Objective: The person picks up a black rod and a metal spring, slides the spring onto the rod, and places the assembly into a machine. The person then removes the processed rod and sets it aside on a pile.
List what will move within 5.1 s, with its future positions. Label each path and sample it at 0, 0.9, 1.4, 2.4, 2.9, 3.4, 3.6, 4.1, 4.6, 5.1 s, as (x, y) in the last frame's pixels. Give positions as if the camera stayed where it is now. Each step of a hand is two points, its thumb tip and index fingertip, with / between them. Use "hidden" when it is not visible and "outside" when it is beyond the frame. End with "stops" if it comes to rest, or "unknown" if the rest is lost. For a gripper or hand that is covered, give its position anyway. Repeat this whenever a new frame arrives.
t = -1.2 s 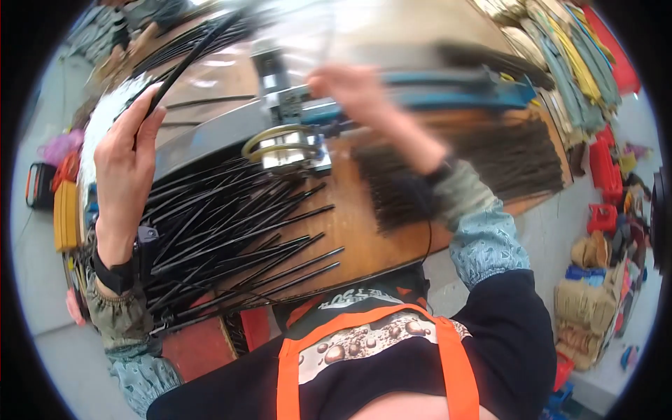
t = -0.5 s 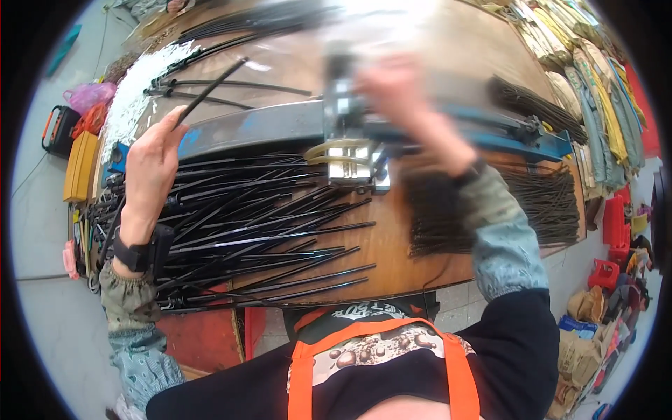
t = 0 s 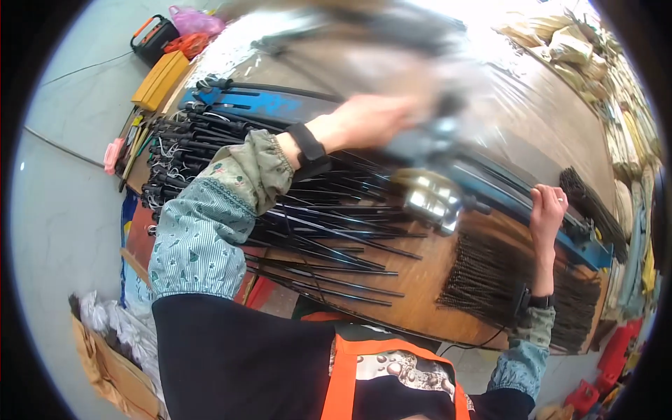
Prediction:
black rod: (326, 99) (362, 108) (365, 105) hidden hidden hidden hidden hidden (384, 64) (384, 64)
black rod: hidden hidden hidden (320, 239) (452, 225) (499, 208) (470, 199) (429, 190) (349, 65) (291, 84)
long metal spring: hidden hidden hidden (466, 281) (525, 285) (549, 265) (516, 261) (492, 244) (476, 50) (399, 37)
left hand: (407, 124)/(401, 120) (403, 121)/(395, 119) (408, 113)/(406, 108) (390, 261)/(393, 259) (437, 240)/(464, 237) (491, 215)/(521, 214) (472, 201)/(501, 205) (435, 195)/(463, 191) (341, 77)/(349, 54) (288, 93)/(289, 76)
right hand: (533, 187)/(536, 188) (487, 224)/(494, 209) (474, 220)/(484, 215) (448, 275)/(446, 271) (501, 280)/(525, 267) (527, 265)/(543, 252) (506, 242)/(527, 227) (487, 243)/(502, 228) (463, 136)/(465, 129) (427, 102)/(429, 99)

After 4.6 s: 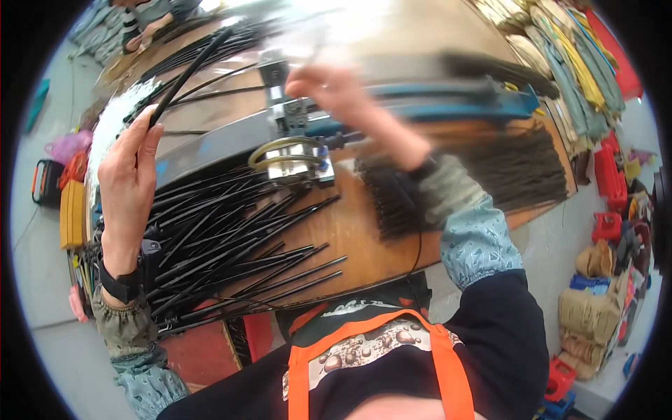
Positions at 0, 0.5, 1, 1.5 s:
black rod: (155, 115) (140, 156) (136, 157) (135, 159)
long metal spring: (247, 19) (192, 57) (187, 65) (185, 68)
left hand: (155, 130)/(151, 108) (141, 165)/(136, 151) stops
right hand: (293, 90)/(293, 84) (247, 87)/(250, 84) (243, 97)/(246, 93) (241, 110)/(239, 103)

